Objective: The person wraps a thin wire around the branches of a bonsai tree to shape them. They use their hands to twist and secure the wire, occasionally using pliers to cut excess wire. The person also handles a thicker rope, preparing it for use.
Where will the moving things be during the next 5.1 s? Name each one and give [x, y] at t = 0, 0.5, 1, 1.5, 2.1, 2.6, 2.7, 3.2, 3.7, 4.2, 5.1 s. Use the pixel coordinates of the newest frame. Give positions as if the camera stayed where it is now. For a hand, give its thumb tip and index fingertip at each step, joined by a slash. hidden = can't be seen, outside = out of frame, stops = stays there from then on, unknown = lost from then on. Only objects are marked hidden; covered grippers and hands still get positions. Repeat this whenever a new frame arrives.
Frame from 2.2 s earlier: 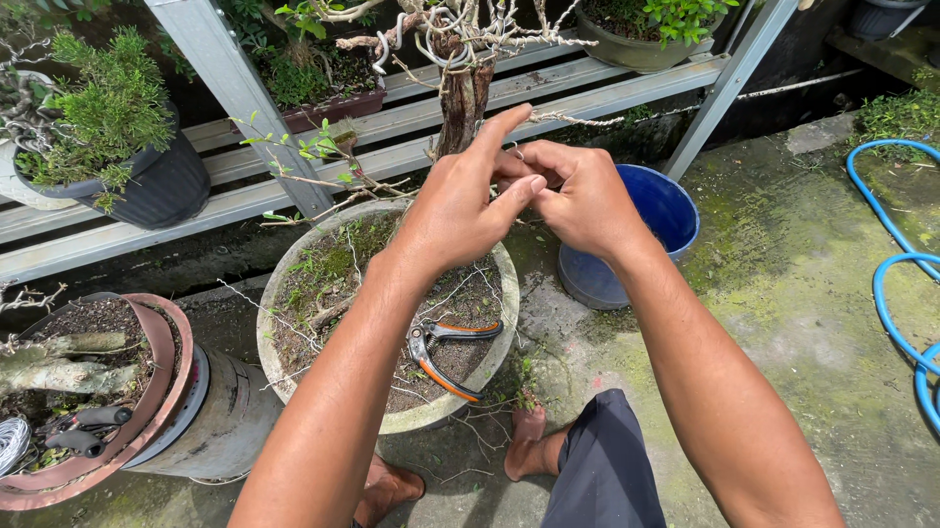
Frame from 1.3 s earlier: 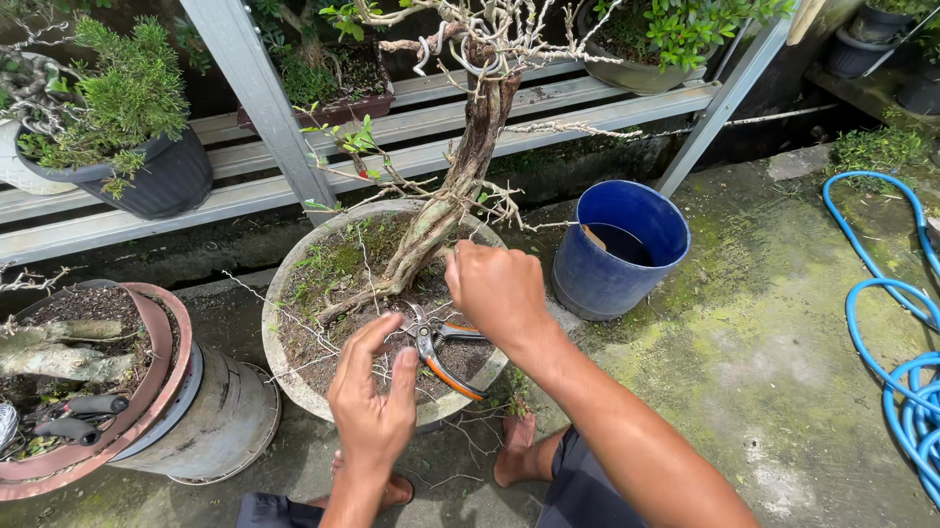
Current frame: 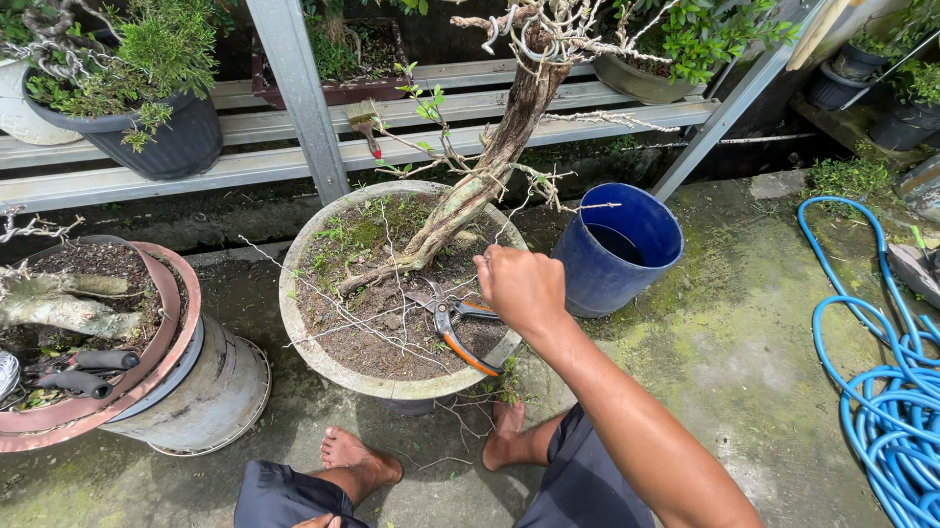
thin silver wire: [507, 221] [558, 140] [533, 242] [529, 236] [524, 230] [580, 111] [602, 147] [502, 243] [609, 156] [583, 327] [443, 413]
left hand: [333, 445]/[338, 441] [308, 478]/[299, 460] [326, 434]/[324, 435] [327, 439]/[327, 435] [326, 441]/[315, 438] [325, 455]/[321, 450] [326, 452]/[323, 447] [334, 445]/[309, 450] [332, 443]/[305, 439] [386, 480]/[384, 467] [223, 324]/[248, 325]
right hand: [483, 267]/[503, 282] [584, 101]/[599, 106] [536, 299]/[555, 311] [561, 80]/[591, 99] [527, 307]/[544, 319] [648, 81]/[663, 123] [679, 137]/[685, 176] [509, 309]/[495, 304] [689, 174]/[678, 181] [635, 371]/[622, 355] outside

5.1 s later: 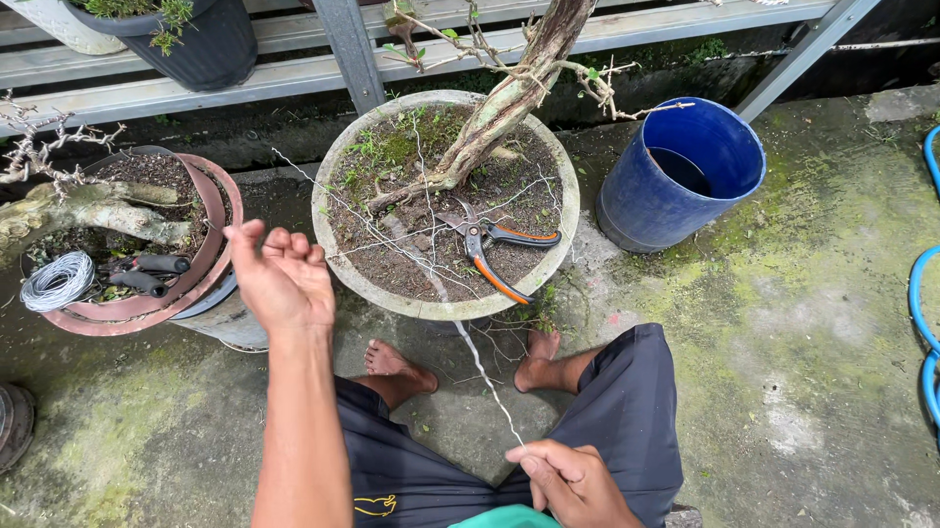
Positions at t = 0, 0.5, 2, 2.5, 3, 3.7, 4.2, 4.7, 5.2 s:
thin silver wire: [468, 342] [430, 346] [326, 398] [233, 472] [280, 474] [323, 337] [325, 343] [374, 354] [399, 393]
thin silver wire: [372, 230] [372, 230] [372, 230] [372, 230] [362, 217] [357, 344] [362, 345] [379, 359] [404, 397]
left hand: [244, 240]/[271, 242] [358, 262]/[390, 300] [177, 329]/[209, 368] [88, 450]/[125, 469] [175, 448]/[195, 450] [192, 265]/[213, 272] [201, 259]/[210, 248] [273, 295]/[311, 282] [294, 340]/[322, 338]
right hand: [528, 467]/[507, 464] [489, 433]/[478, 436] [455, 509]/[448, 499] [464, 372]/[473, 374] [463, 291]/[463, 285] [509, 440]/[506, 437] [508, 437]/[506, 433] [411, 411]/[395, 382] [426, 413]/[407, 423]

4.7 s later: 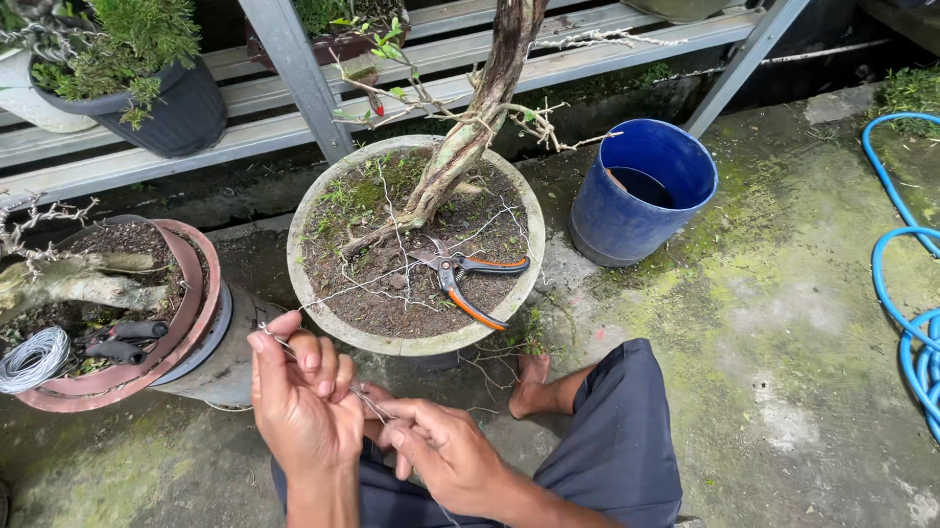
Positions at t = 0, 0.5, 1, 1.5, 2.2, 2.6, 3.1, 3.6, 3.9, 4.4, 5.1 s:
thin silver wire: [357, 393] [384, 429] [342, 427] [358, 376] [326, 415] [317, 417] [363, 362] [354, 377] [340, 385] [327, 386] [312, 378]
thin silver wire: [363, 397] [390, 432] [352, 431] [372, 379] [341, 421] [330, 423] [357, 357] [350, 375] [339, 382] [328, 381] [315, 374]
left hand: [252, 347]/[289, 330] [275, 388]/[302, 382] [202, 372]/[227, 367] [192, 326]/[205, 305] [167, 348]/[183, 334] [150, 344]/[166, 333] [356, 364]/[370, 343] [402, 399]/[413, 386] [383, 401]/[393, 389] [375, 398]/[381, 386] [372, 396]/[380, 388]
right hand: [399, 445]/[381, 419] [414, 446]/[397, 459] [412, 456]/[392, 469] [482, 429]/[463, 436] [463, 484]/[459, 501] [463, 496]/[473, 516] [494, 447]/[487, 460] [493, 441]/[486, 448] [485, 443]/[475, 444] [478, 445]/[479, 449] [472, 433]/[472, 432]

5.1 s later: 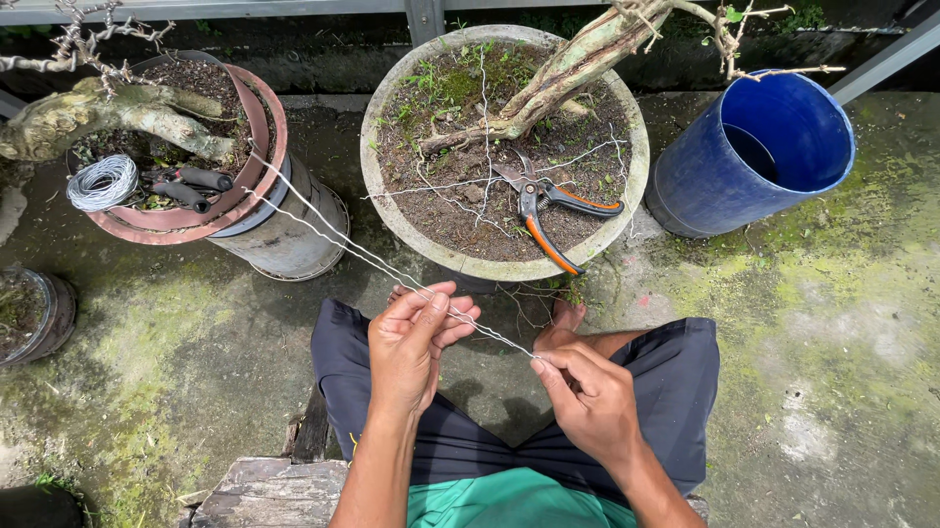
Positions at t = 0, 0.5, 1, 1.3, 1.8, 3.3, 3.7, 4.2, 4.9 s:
thin silver wire: [389, 271] [400, 334] [385, 303] [379, 309] [376, 302] [427, 340] [404, 354] [356, 370] [439, 314]
thin silver wire: [392, 268] [409, 331] [392, 308] [385, 313] [382, 306] [435, 317] [480, 233] [557, 161] [585, 153]
left hand: [444, 307]/[453, 300] [277, 267]/[335, 286] [298, 246]/[347, 263] [270, 249]/[318, 274] [298, 253]/[330, 253] [422, 318]/[429, 307] [395, 326]/[405, 317] [345, 338]/[357, 334] [457, 297]/[465, 295]
right hand: [540, 372]/[538, 371] [519, 427]/[521, 445] [500, 399]/[492, 360] [477, 394]/[466, 388] [480, 390]/[460, 392] [516, 367]/[513, 371] [546, 317]/[541, 316] [572, 181]/[563, 167] [589, 152]/[584, 144]

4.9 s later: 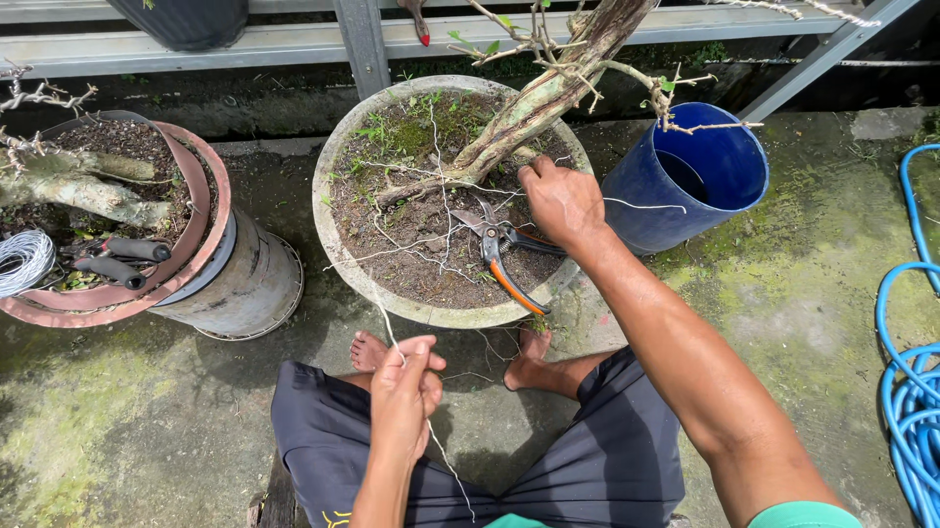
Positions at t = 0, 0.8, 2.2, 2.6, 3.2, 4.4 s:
thin silver wire: [408, 374] [500, 301] [518, 281] [484, 343] [405, 364] [413, 314]
thin silver wire: [536, 195] [542, 172] hidden hidden [449, 480] [436, 340]
thin silver wire: [448, 235] [584, 180] hidden hidden [413, 393] [389, 321]
left hand: [426, 354]/[434, 350] [523, 293]/[486, 263] [531, 282]/[484, 258] [425, 285]/[472, 262] [313, 300]/[337, 344] [346, 298]/[403, 303]
right hand: [540, 195]/[534, 187] [569, 159]/[579, 167] unknown

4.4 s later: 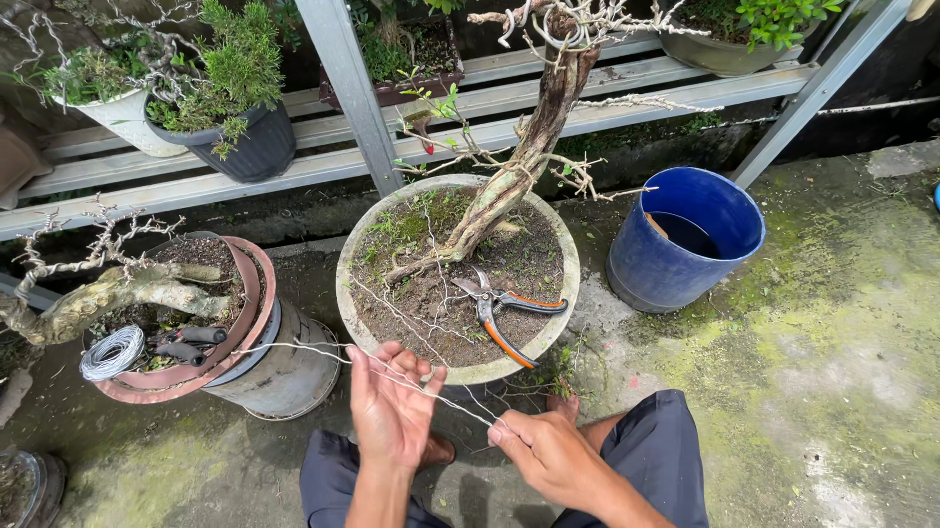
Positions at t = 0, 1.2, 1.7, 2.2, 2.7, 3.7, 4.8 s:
thin silver wire: [399, 367] [392, 285] [419, 256] hidden hidden hidden hidden
thin silver wire: [419, 387] [405, 296] [422, 261] hidden hidden hidden hidden
thin silver wire: [374, 370] [381, 278] [412, 255] hidden hidden hidden hidden
left hand: [345, 356]/[391, 358] [372, 280]/[399, 289] [421, 302]/[414, 295] [533, 222]/[528, 161] [491, 247]/[480, 173] [489, 254]/[474, 177] [504, 234]/[482, 162]
right hand: [495, 439]/[507, 458] [461, 349]/[466, 360] [455, 307]/[448, 274] [572, 202]/[600, 142] [576, 263]/[574, 191] [645, 173]/[646, 137] [647, 64]/[651, 27]

